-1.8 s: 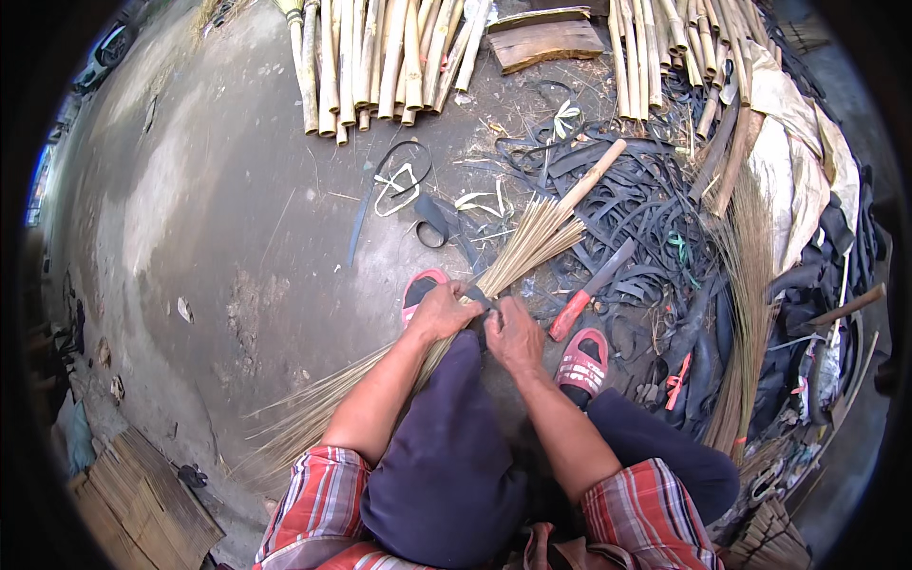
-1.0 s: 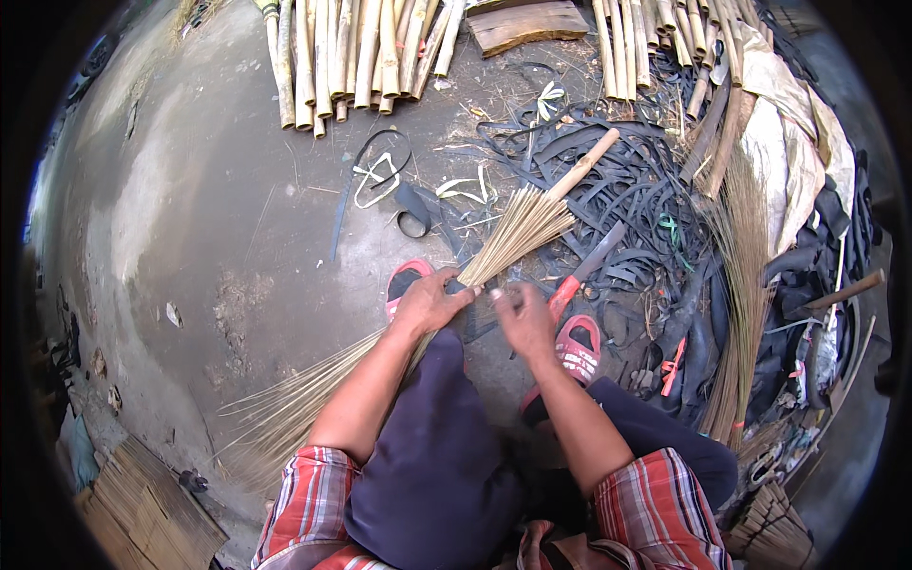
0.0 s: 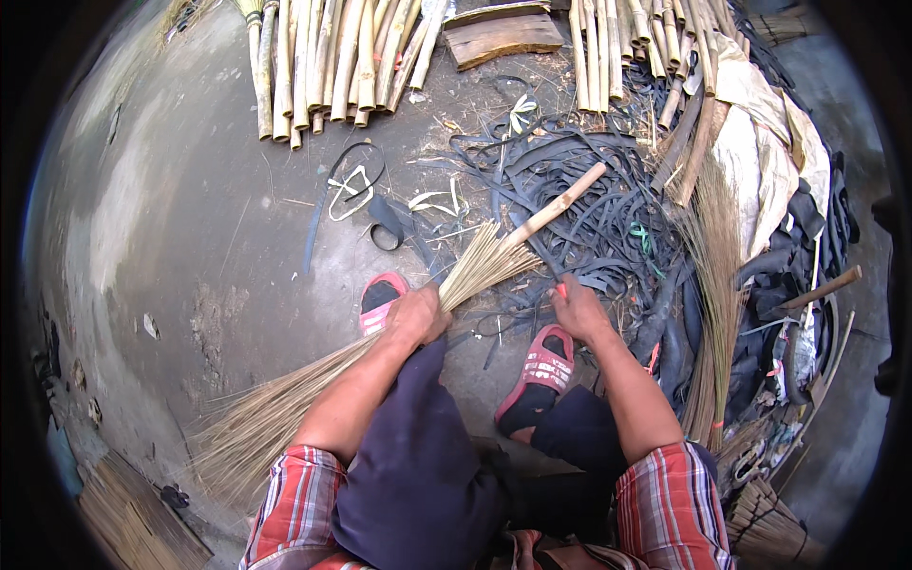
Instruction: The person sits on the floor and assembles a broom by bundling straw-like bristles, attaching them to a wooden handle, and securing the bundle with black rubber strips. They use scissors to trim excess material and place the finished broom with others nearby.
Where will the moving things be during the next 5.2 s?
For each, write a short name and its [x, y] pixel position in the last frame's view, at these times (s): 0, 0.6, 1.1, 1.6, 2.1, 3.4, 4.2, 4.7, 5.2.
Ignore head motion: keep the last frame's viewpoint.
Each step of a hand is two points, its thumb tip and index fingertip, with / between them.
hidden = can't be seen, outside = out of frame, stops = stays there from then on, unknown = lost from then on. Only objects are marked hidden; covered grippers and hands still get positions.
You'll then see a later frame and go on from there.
red-handled knife: [554, 274] [553, 262] [517, 292] [536, 295] [543, 279] [567, 263] [549, 265] [507, 304] [561, 257]
left hand: [445, 315]/[430, 300] [444, 318]/[429, 302] [444, 314]/[429, 300] [449, 319]/[432, 315] [452, 316]/[437, 305] [447, 311]/[429, 291] [459, 308]/[431, 283] [464, 307]/[433, 284] [445, 308]/[421, 286]
right hand: [552, 291]/[562, 287] [543, 287]/[550, 286] [525, 309]/[534, 303] [544, 309]/[550, 302] [532, 315]/[539, 309] [557, 284]/[562, 290] [551, 281]/[562, 276] [520, 328]/[528, 320] [547, 284]/[551, 284]

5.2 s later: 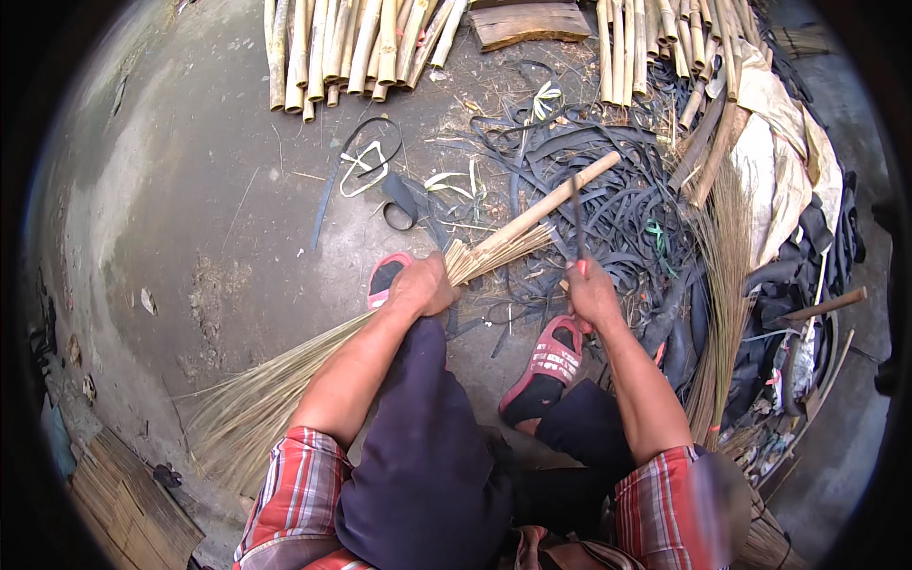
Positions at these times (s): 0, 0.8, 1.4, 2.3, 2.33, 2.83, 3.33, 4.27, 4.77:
red-handled knife: [580, 248] [532, 286] [522, 293] [517, 292] [522, 289] [606, 250] [519, 290] [512, 296] [532, 278]
left hand: [456, 292]/[432, 268] [460, 290]/[436, 270] [462, 288]/[441, 270] [470, 291]/[447, 271] [470, 291]/[447, 271] [454, 293]/[443, 279] [464, 293]/[455, 285] [466, 292]/[442, 272] [472, 294]/[448, 278]
right hand: [562, 274]/[566, 275] [533, 298]/[542, 293] [530, 307]/[537, 304] [518, 310]/[530, 305] [518, 310]/[529, 305] [589, 266]/[594, 265] [533, 301]/[541, 298] [521, 313]/[530, 309] [532, 301]/[539, 301]

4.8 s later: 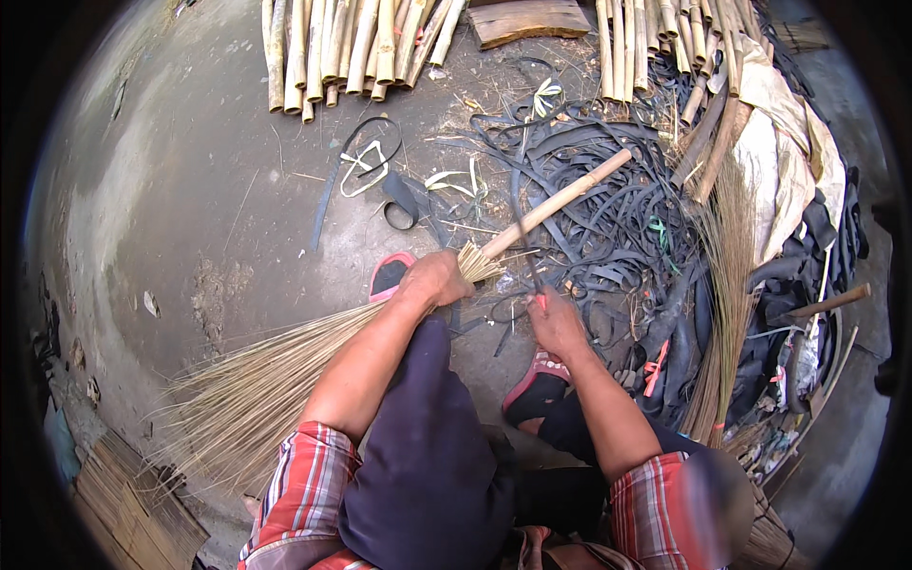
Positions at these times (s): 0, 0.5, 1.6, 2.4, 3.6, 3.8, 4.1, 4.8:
red-handled knife: [534, 276] [526, 284] [512, 262] [510, 294] [492, 306] [523, 282] [509, 295] [501, 298]
left hand: [474, 293]/[449, 277] [494, 281]/[452, 274] [470, 291]/[442, 272] [470, 293]/[449, 281] [465, 289]/[442, 268] stops
right hand: [534, 299]/[541, 300] [531, 300]/[540, 294] [509, 279]/[522, 278] [507, 316]/[517, 315] stops

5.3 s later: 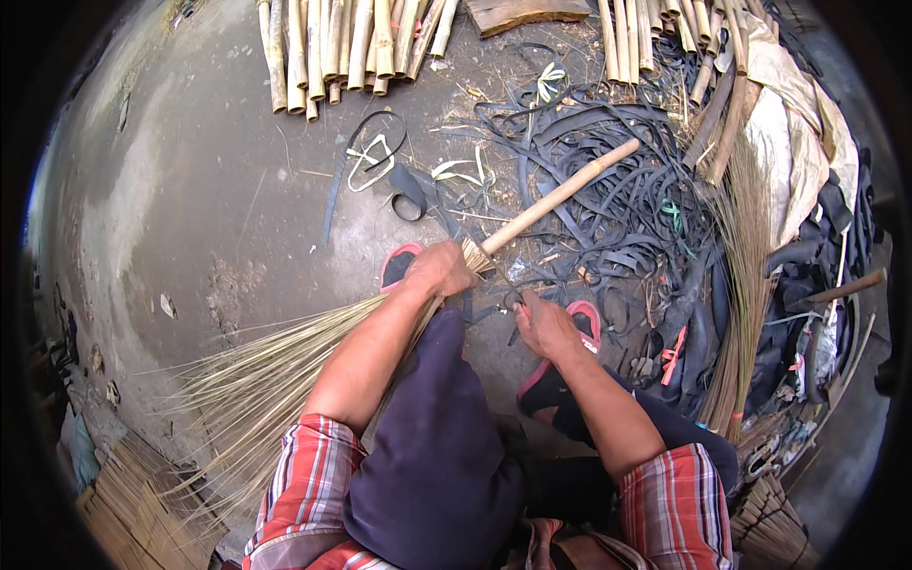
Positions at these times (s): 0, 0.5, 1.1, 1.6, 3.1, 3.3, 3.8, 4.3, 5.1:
straw broom with bamboo handle: [456, 264] [456, 263] [456, 267] [454, 268] [460, 285] [459, 286] [461, 288] [459, 293] [460, 283]
red-handled knife: [510, 288] [505, 287] [511, 274] [509, 273] [542, 280] stops
left hand: [470, 279]/[450, 270] [470, 279]/[448, 268] [475, 289]/[460, 289] [481, 289]/[467, 287] [484, 289]/[467, 286] [484, 289]/[467, 286] [483, 285]/[465, 285] [478, 303]/[462, 278] [471, 294]/[455, 285]
right hand: [518, 304]/[527, 303] [512, 305]/[523, 303] [508, 307]/[519, 306] [507, 304]/[518, 303] [481, 264]/[475, 254] [483, 267]/[475, 254] [484, 267]/[483, 259] [491, 292]/[466, 257] [496, 288]/[470, 241]

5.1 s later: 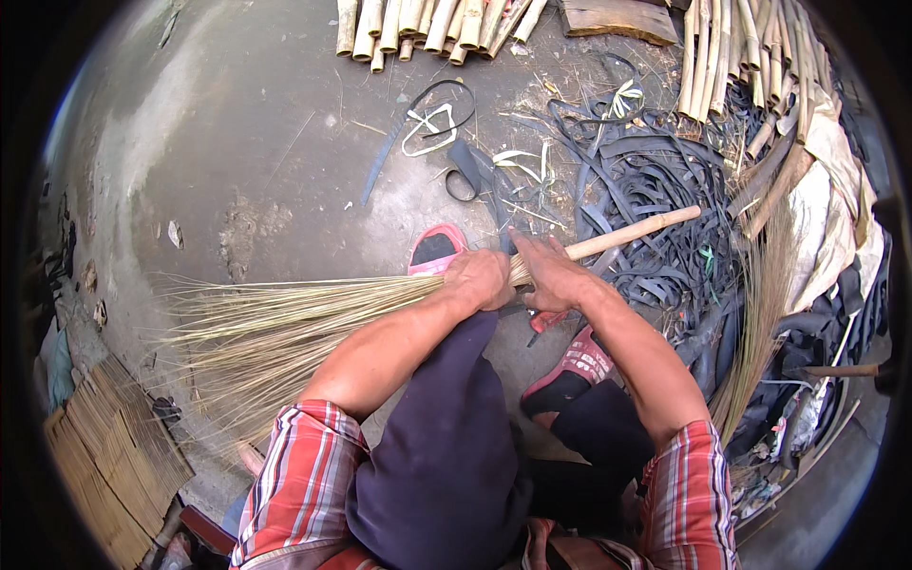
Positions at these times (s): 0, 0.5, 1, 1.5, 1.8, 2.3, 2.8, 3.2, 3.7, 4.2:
straw broom with bamboo handle: [496, 275] [496, 276] [496, 269] [488, 257] [481, 250] [481, 251] [477, 247] [477, 246] [477, 247] [486, 251]
long thin black rubber strip: hidden hidden hidden hidden hidden [626, 275] [754, 202] hidden hidden hidden
short wide black rubber band: hidden hidden hidden hidden hidden hidden [636, 335] [636, 335] [620, 310] [539, 259]
left hand: [504, 289]/[489, 275] [507, 286]/[492, 275] [501, 281]/[492, 260] [491, 268]/[482, 259] [484, 264]/[477, 248] [487, 263]/[476, 248] [484, 259]/[473, 241] [485, 259]/[472, 240] [484, 258]/[476, 242] [485, 258]/[481, 249]
right hand: [530, 288]/[515, 236] [525, 276]/[521, 263] [521, 266]/[517, 257] [629, 247]/[640, 234] [629, 295]/[630, 299] [615, 272]/[610, 269] [773, 249]/[767, 247] [638, 351]/[641, 360] [631, 309]/[633, 326] [543, 266]/[536, 264]

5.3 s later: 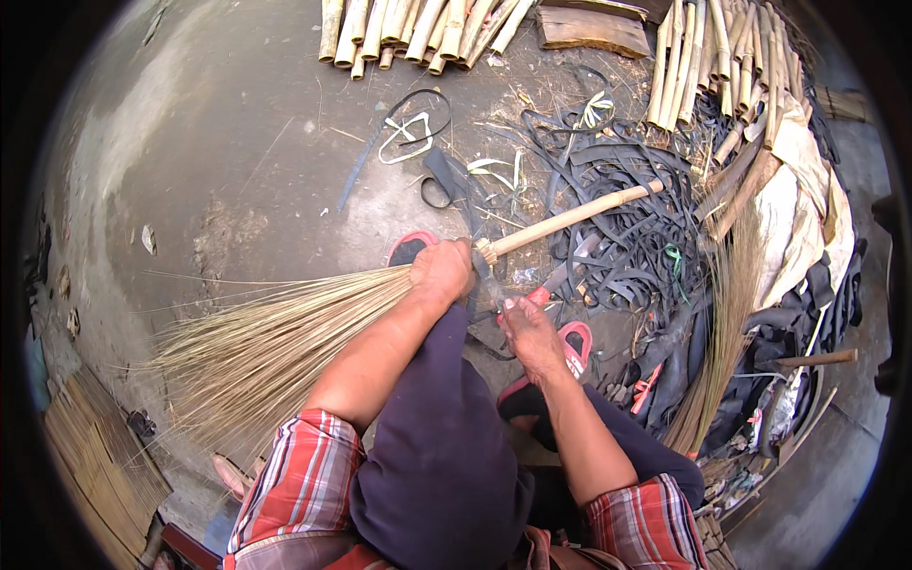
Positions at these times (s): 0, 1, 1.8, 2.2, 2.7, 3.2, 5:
straw broom with bamboo handle: [462, 261] [481, 269] [475, 267] [467, 263] [477, 280] [469, 269] [436, 223]
short wide black rubber band: [487, 282] [495, 255] [491, 264] [484, 260] [499, 274] [491, 264] [459, 210]
left hand: [462, 265]/[459, 255] [491, 289]/[470, 267] [488, 275]/[469, 250] [465, 266]/[458, 257] [488, 300]/[479, 297] [465, 284]/[456, 266] [457, 209]/[440, 222]
right hand: [506, 303]/[499, 313] [499, 244]/[515, 242] [496, 273]/[490, 285] [491, 263]/[484, 279] [505, 288]/[499, 302] [502, 271]/[492, 286] [534, 329]/[537, 321]

